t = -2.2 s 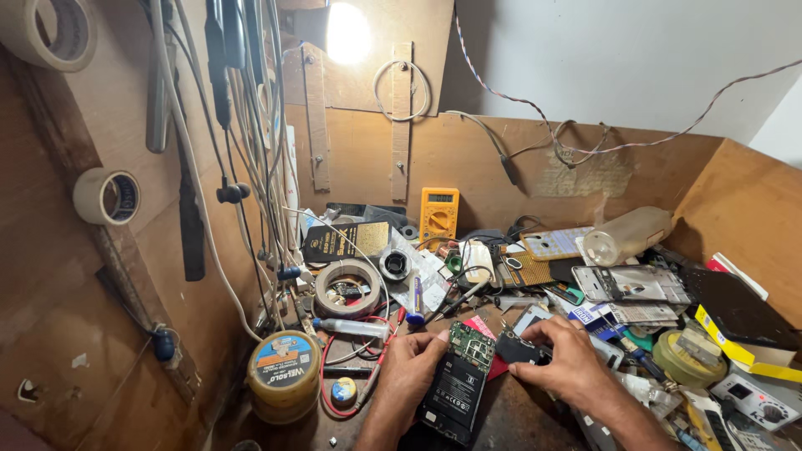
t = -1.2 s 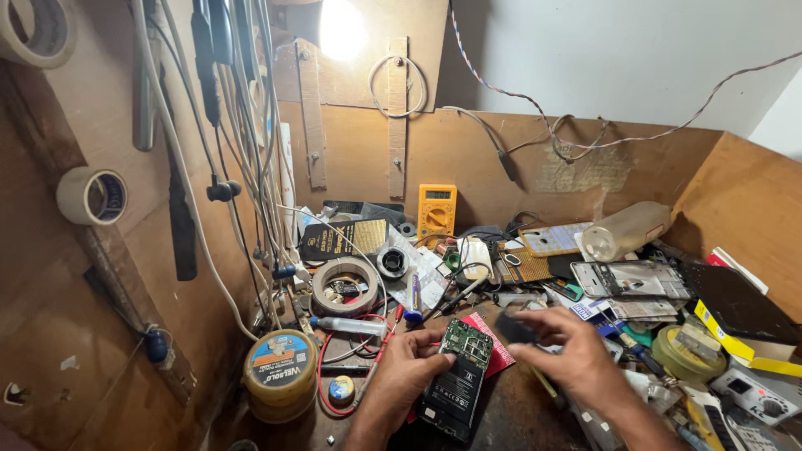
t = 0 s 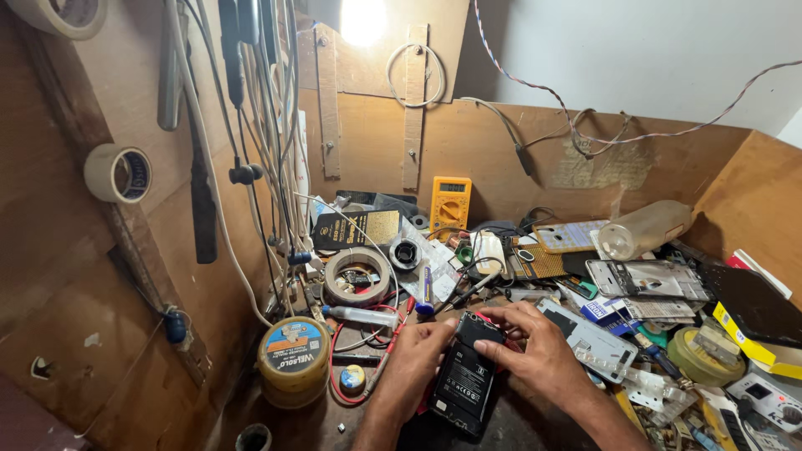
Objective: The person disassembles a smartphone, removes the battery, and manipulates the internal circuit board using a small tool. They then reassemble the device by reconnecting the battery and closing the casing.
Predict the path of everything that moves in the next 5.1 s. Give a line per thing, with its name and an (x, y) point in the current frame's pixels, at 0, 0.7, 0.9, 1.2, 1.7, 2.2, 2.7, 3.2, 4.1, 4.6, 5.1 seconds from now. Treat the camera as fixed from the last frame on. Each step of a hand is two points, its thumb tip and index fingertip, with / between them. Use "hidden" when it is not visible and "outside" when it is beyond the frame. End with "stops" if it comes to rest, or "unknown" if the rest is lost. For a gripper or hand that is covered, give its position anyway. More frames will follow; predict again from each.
left hand: (452, 319)/(466, 341) (460, 330)/(466, 334) (461, 331)/(465, 333) (462, 334)/(466, 332) (462, 329)/(463, 327) (461, 316)/(462, 324) (463, 319)/(466, 329) (458, 314)/(463, 326) (460, 318)/(463, 326) (464, 331)/(465, 327) (471, 327)/(470, 326)
right hand: (478, 347)/(481, 310) (480, 318)/(475, 324) (479, 314)/(473, 322) (477, 319)/(472, 328) (485, 325)/(480, 333) (484, 327)/(477, 333) (480, 329)/(480, 334) (500, 328)/(494, 337) (496, 333)/(492, 335) (493, 333)/(489, 337) (491, 334)/(486, 336)

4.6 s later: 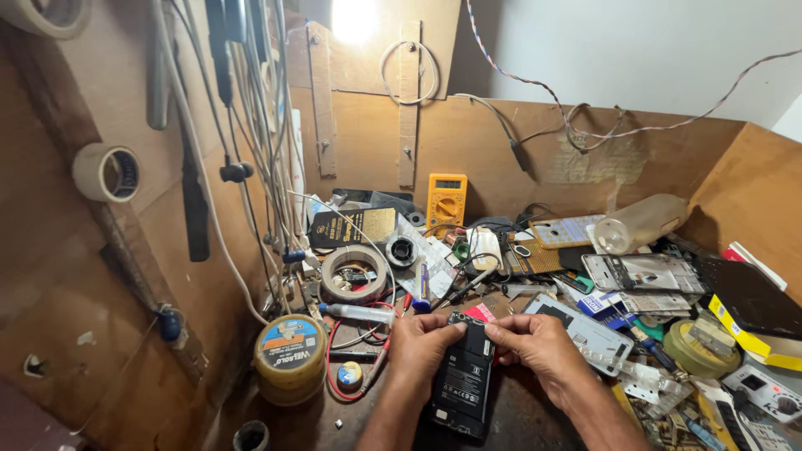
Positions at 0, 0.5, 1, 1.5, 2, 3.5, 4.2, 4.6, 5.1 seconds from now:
black smartphone with exposed battery: (462, 377) (469, 378) (468, 370) (466, 372) (466, 373) (465, 356) (473, 343) (500, 336) (515, 330)
small black circuit board cover: (470, 336) (472, 337) (470, 329) (471, 330) (472, 331) (460, 323) hidden hidden hidden
left hand: (462, 327)/(463, 323) (469, 323)/(468, 322) (460, 317)/(460, 317) (463, 321)/(465, 320) (468, 327)/(469, 319) (450, 314)/(454, 314) (410, 297)/(455, 303) (412, 297)/(445, 300) (419, 300)/(448, 303)
right hand: (491, 329)/(487, 333) (489, 330)/(484, 332) (491, 342)/(485, 328) (490, 339)/(485, 328) (489, 339)/(486, 324) (445, 373)/(483, 327) (466, 362)/(469, 320) (521, 330)/(492, 310) (545, 320)/(504, 311)

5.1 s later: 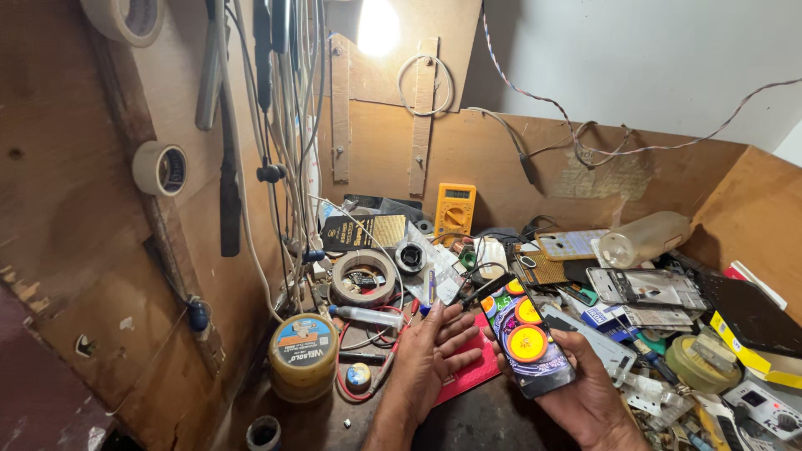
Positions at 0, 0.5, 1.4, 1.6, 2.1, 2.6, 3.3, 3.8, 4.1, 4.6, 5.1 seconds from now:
black smartphone with exposed battery: (525, 338) (510, 340) (488, 349) (496, 345) (496, 347) (502, 350) stops
left hand: (433, 305)/(459, 310) (453, 312)/(469, 313) (468, 300)/(461, 292) (472, 300)/(463, 291) (474, 299)/(464, 291) (475, 302)/(467, 296) stops
right hand: (555, 330)/(514, 320) (539, 336)/(499, 322) (507, 345)/(487, 325) (512, 338)/(492, 330) (519, 334)/(506, 333) (506, 321)/(499, 333) (521, 324)/(508, 328) (524, 340)/(507, 341) (510, 323)/(500, 325) (506, 321)/(499, 328) (504, 322)/(500, 333)

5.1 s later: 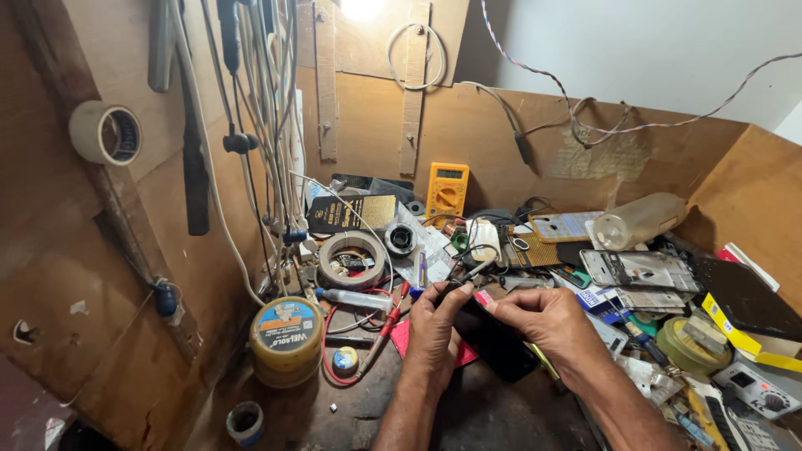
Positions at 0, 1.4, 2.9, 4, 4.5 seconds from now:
black smartphone with exposed battery: (491, 337) (489, 330) (518, 326) (563, 318) (562, 318)
left hand: (464, 288)/(458, 280) (464, 292)/(464, 281) (435, 272)/(459, 265) stops
right hand: (494, 307)/(490, 318) (502, 326)/(493, 323) (536, 316)/(505, 311) (567, 339)/(569, 303) (563, 339)/(573, 298)

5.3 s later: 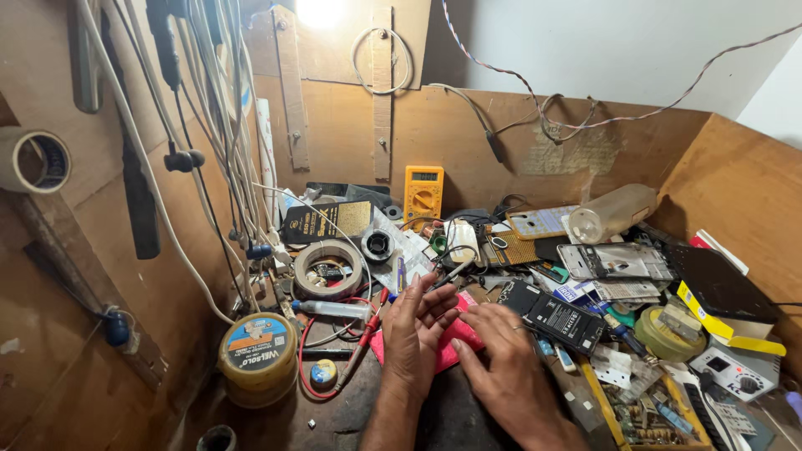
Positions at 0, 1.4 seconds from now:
left hand: (413, 281)/(434, 276) (459, 339)/(457, 326)
right hand: (457, 345)/(464, 315) (492, 341)/(491, 322)

